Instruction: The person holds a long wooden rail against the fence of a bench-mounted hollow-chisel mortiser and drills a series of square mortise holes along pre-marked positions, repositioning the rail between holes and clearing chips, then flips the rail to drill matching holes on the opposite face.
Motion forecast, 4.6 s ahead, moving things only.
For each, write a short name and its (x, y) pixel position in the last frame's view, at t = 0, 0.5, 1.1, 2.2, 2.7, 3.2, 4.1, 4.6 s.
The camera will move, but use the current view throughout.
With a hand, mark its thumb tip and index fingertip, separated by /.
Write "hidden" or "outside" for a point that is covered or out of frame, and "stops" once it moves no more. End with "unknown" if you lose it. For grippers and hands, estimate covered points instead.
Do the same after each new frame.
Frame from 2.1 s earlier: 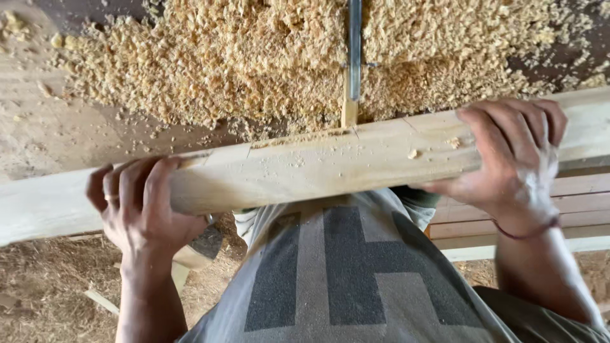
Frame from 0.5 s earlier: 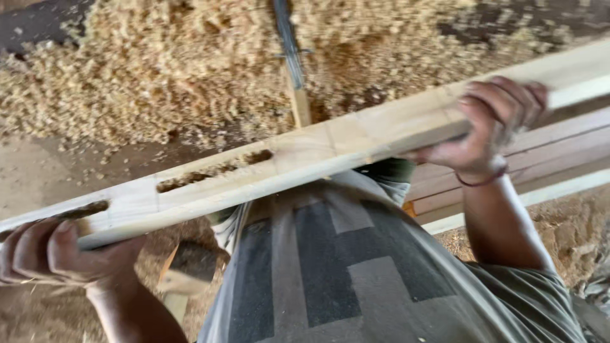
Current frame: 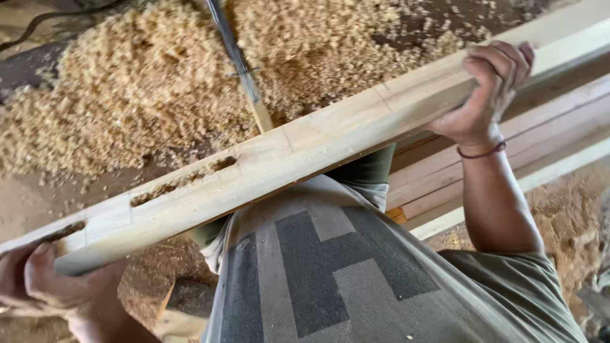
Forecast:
long pale wooden rail with mortise slots: (253, 171) (253, 174) (248, 176) (247, 175) (248, 172) (253, 168) (272, 194) (266, 186)
left hand: (128, 228)/(50, 251) (114, 229)/(40, 258) (106, 229)/(25, 256) (108, 221)/(22, 254) (109, 229)/(21, 252) (110, 261)/(34, 237) (109, 260)/(24, 260) (107, 265)/(20, 254)
right hand: (404, 113)/(465, 60) (392, 119)/(454, 72) (384, 123)/(447, 78) (388, 125)/(449, 77) (390, 124)/(449, 74) (404, 135)/(438, 67) (444, 162)/(437, 117) (439, 154)/(433, 107)

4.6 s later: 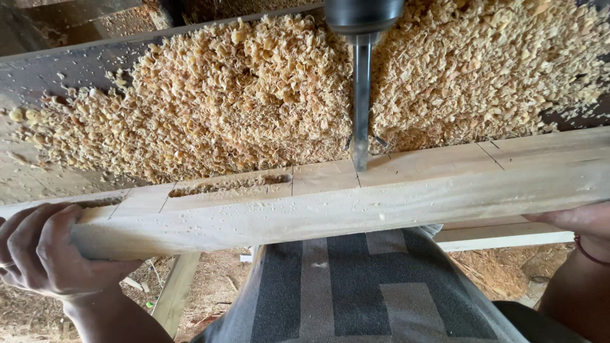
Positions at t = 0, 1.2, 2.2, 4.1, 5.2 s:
long pale wooden rail with mortise slots: (324, 200) (314, 161) (313, 196) (316, 168) (285, 243)
left hand: (155, 246)/(75, 219) (139, 212)/(39, 165) (160, 203)/(72, 217) (174, 199)/(88, 178) (197, 227)/(80, 207)
right hand: (527, 210)/(546, 148) (514, 169)/(600, 89) (510, 181)/outside (531, 152)/outside unknown

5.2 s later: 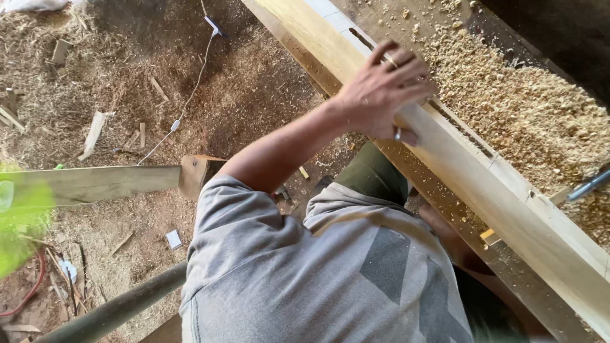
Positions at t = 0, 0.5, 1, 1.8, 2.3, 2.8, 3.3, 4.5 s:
long pale wooden rail with mortise slots: (496, 205) (499, 197) (481, 223) (446, 223) (455, 233) (461, 233) (462, 229) (482, 206)
left hand: (430, 153)/(461, 84) (413, 159)/(451, 95) (378, 151)/(407, 117) (407, 169)/(399, 123) (437, 173)/(420, 136) (441, 174)/(426, 135) (431, 172)/(418, 132) (447, 153)/(443, 108)

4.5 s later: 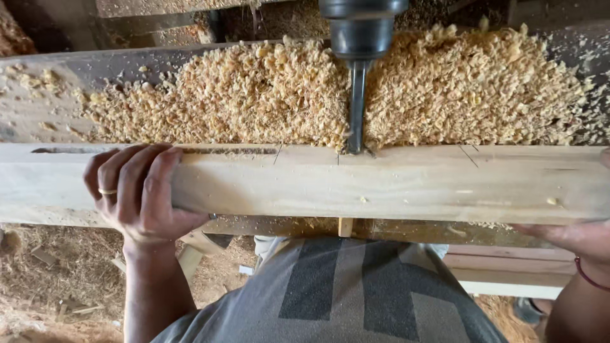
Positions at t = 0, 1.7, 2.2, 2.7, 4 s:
long pale wooden rail with mortise slots: (307, 181) (320, 190) (317, 201) (310, 219) (305, 199)
left hand: (215, 201)/(175, 149) (235, 213)/(191, 170) (223, 212)/(189, 175) (231, 234)/(188, 198) (217, 223)/(176, 175)
right hand: (502, 224)/(558, 162) (506, 232)/(576, 163) (509, 244)/(582, 178) (508, 263)/(578, 199) (506, 239)/(584, 176)

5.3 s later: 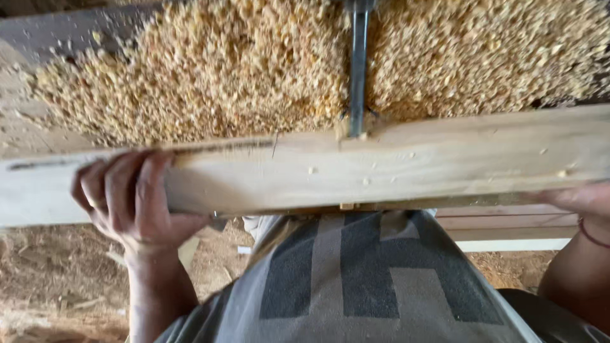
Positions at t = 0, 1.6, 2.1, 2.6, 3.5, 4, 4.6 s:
long pale wooden rail with mortise slots: (303, 171) (329, 155) (328, 179) (312, 162) (295, 191) (290, 199) (285, 189)
right hand: (501, 195)/(572, 123) (470, 144)/outside (473, 152)/outside (474, 143)/(595, 47) (484, 221)/(555, 159) unknown

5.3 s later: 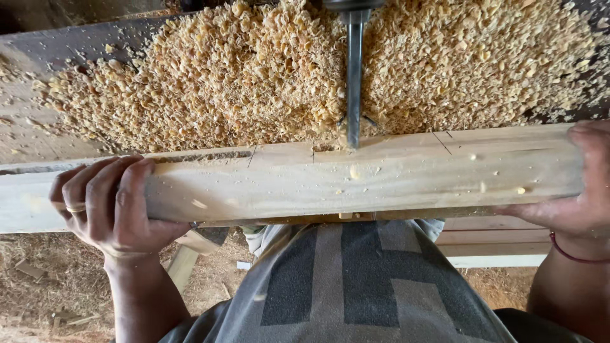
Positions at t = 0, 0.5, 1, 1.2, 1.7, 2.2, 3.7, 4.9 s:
long pale wooden rail with mortise slots: (284, 181) (280, 164) (280, 147) (280, 149) (291, 198) (288, 171) (279, 202) (272, 172)
left hand: (196, 214)/(146, 163) (180, 193)/(135, 142) (191, 180)/(125, 122) (194, 192)/(132, 125) (214, 216)/(161, 178) (201, 199)/(148, 160) (199, 232)/(148, 195) (182, 204)/(125, 157)
right hand: (486, 204)/(566, 134) (484, 189)/(574, 117) (478, 164)/(577, 97) (476, 171)/(569, 104) (488, 226)/(544, 164) (482, 211)/(554, 147) (480, 233)/(560, 168) (474, 195)/(561, 132)

